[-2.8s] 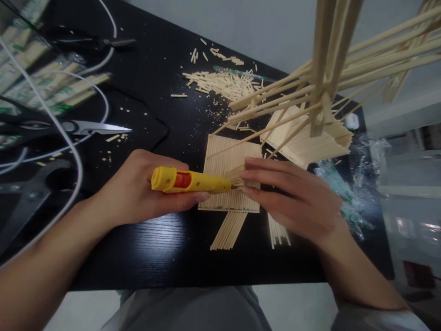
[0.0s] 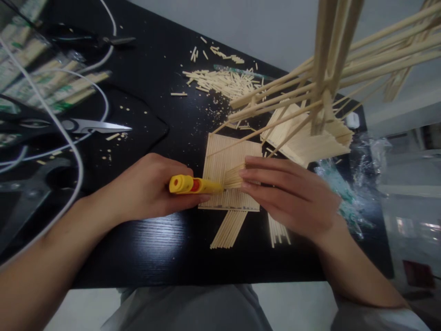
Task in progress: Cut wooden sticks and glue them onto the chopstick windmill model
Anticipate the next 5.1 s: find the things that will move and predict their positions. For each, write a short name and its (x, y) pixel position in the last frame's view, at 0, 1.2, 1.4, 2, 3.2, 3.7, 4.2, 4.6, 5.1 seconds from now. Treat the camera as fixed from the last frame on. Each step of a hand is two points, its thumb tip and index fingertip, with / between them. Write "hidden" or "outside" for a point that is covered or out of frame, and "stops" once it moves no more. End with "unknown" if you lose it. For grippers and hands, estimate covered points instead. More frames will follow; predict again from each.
yellow hot glue gun: (195, 186) (193, 184) (194, 183) (196, 188) (190, 179) (192, 177) (193, 183) (193, 181) (194, 177)
left hand: (203, 197)/(180, 197) (204, 195)/(180, 197) (205, 194)/(178, 196) (206, 197)/(185, 198) (201, 189)/(174, 193) (202, 187)/(175, 192) (201, 193)/(178, 196) (202, 192)/(179, 194) (203, 186)/(179, 191)

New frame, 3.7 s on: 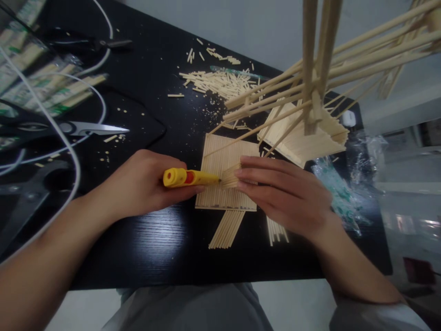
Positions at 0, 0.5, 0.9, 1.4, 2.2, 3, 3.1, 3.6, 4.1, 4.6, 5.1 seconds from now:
yellow hot glue gun: (189, 177) (190, 183) (191, 181) (192, 177) (192, 189) (192, 185) (192, 185) (188, 176) (188, 173) (189, 171) (188, 169)
left hand: (199, 187)/(173, 192) (199, 193)/(175, 196) (200, 192)/(177, 194) (201, 186)/(176, 191) (201, 200)/(178, 201) (199, 194)/(177, 197) (199, 194)/(177, 197) (198, 185)/(172, 190) unknown
right hand: (246, 189)/(236, 190) (246, 189)/(235, 191) (246, 189)/(236, 190) (245, 190)/(235, 191) (245, 190)/(234, 191) (245, 191)/(236, 191) (245, 190)/(236, 191) (244, 190)/(233, 190) (251, 186)/(269, 190) (254, 217)/(254, 221) (273, 222)/(280, 212)

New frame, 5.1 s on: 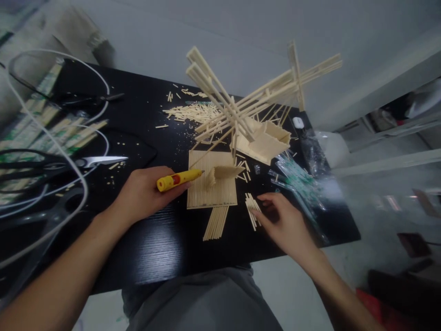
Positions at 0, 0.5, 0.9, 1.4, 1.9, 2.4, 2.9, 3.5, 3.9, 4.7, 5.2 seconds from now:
yellow hot glue gun: (178, 179) (175, 178) (173, 186) (178, 192) (178, 193) (179, 192) (179, 192) (181, 191) (181, 190) (177, 186) (174, 185)
short wooden stick: (254, 201) (256, 198) (238, 185) (221, 189) (218, 191) (214, 191) (212, 190) stops
left hand: (186, 183)/(169, 190) (185, 182)/(167, 189) (183, 191)/(162, 199) (188, 197)/(167, 202) (188, 198)/(167, 203) (187, 198)/(167, 203) (186, 200)/(168, 204) (186, 198)/(167, 202) stops
right hand: (252, 210)/(256, 202) (261, 204)/(259, 201) (238, 186)/(239, 185) (223, 188)/(223, 189) (221, 191)/(219, 192) (217, 192)/(213, 192) (222, 193)/(213, 189) (222, 190)/(215, 188) stops

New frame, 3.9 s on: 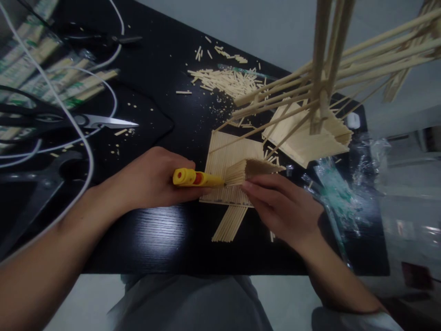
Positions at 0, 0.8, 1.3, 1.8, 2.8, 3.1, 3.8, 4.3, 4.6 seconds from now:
yellow hot glue gun: (197, 178) (193, 173) (191, 172) (190, 173) (189, 173) (192, 174) stops
left hand: (204, 189)/(179, 190) (206, 190)/(181, 191) (206, 189)/(178, 191) (205, 189)/(178, 192) (206, 189)/(189, 190) (206, 190)/(179, 193) stops

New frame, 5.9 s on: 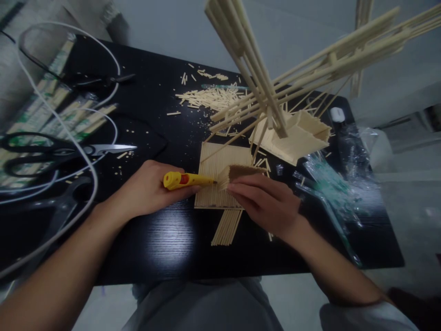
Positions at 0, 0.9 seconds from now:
left hand: (197, 188)/(173, 195) (178, 187)/(174, 189)
right hand: (232, 191)/(227, 189) (287, 196)/(288, 201)

